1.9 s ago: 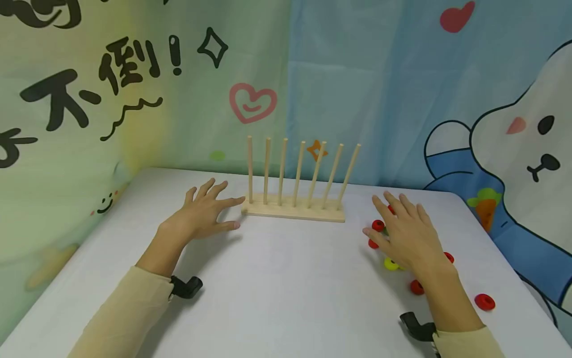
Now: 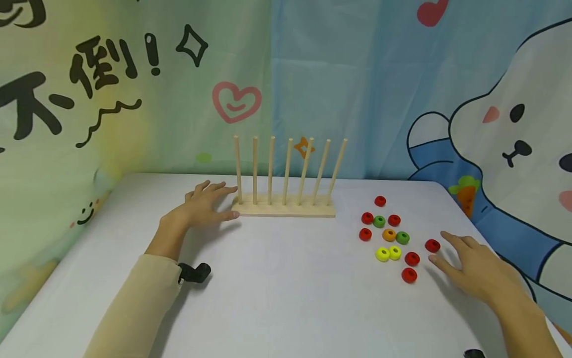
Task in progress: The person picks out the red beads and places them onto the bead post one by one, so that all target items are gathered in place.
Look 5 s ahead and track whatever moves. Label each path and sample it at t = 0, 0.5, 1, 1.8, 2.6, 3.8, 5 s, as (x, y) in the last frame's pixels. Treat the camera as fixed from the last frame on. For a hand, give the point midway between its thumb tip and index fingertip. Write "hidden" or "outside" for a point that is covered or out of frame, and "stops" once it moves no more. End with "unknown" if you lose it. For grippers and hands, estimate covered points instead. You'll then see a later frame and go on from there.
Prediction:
red bead: (470, 283) (470, 283) (470, 283) (477, 284) (447, 255) (376, 227) (317, 202)
right hand: (439, 248) (452, 263) (462, 282) (469, 283) (434, 254) (373, 230) (319, 204)

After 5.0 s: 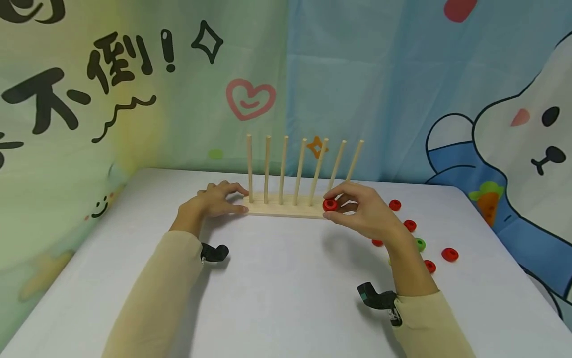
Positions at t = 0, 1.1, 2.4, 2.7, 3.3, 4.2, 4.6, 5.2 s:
red bead: (331, 205) (306, 186) (264, 166) (263, 158) (251, 138) (251, 200) stops
right hand: (332, 207) (305, 190) (264, 169) (262, 162) (253, 139) (250, 136) (246, 141) (254, 162)

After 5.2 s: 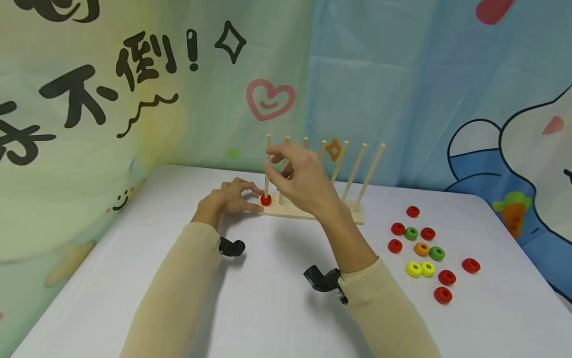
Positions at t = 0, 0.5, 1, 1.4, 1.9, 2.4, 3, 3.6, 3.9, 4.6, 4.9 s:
right hand: (274, 163) (293, 187) (327, 202) (333, 207) (349, 219) (379, 232) (412, 241) (431, 256) (437, 265) (446, 277) (443, 278)

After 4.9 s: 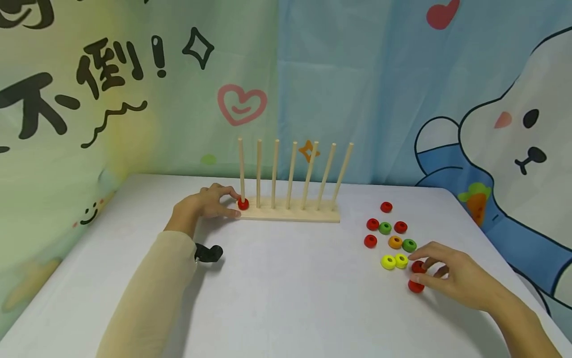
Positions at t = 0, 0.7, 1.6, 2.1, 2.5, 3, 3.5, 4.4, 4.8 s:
red bead: (416, 285) (416, 285) (416, 285) (416, 285) (416, 285) (411, 287) (410, 279) (383, 256) (361, 241)
right hand: (413, 268) (409, 269) (406, 271) (405, 275) (403, 275) (408, 282) (405, 279) (382, 257) (362, 243)

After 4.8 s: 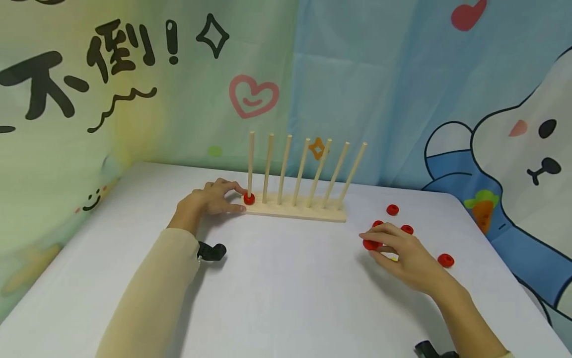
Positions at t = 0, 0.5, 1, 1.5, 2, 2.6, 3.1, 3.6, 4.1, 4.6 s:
red bead: (372, 244) (351, 236) (337, 220) (321, 204) (306, 189) (294, 176) (285, 170) (263, 163) (258, 151) (256, 141)
right hand: (371, 245) (351, 237) (336, 222) (323, 208) (310, 192) (299, 180) (290, 172) (270, 167) (265, 153) (261, 144)

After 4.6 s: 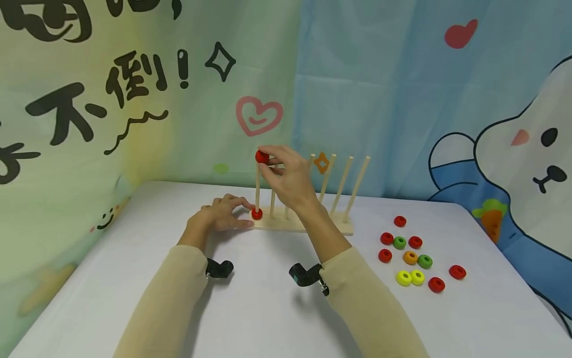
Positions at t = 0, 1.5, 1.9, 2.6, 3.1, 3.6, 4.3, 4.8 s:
red bead: (262, 156) (257, 209) stops
right hand: (267, 159) (265, 157) (270, 163) (293, 188) (315, 208) (347, 218) (377, 222) (402, 220)

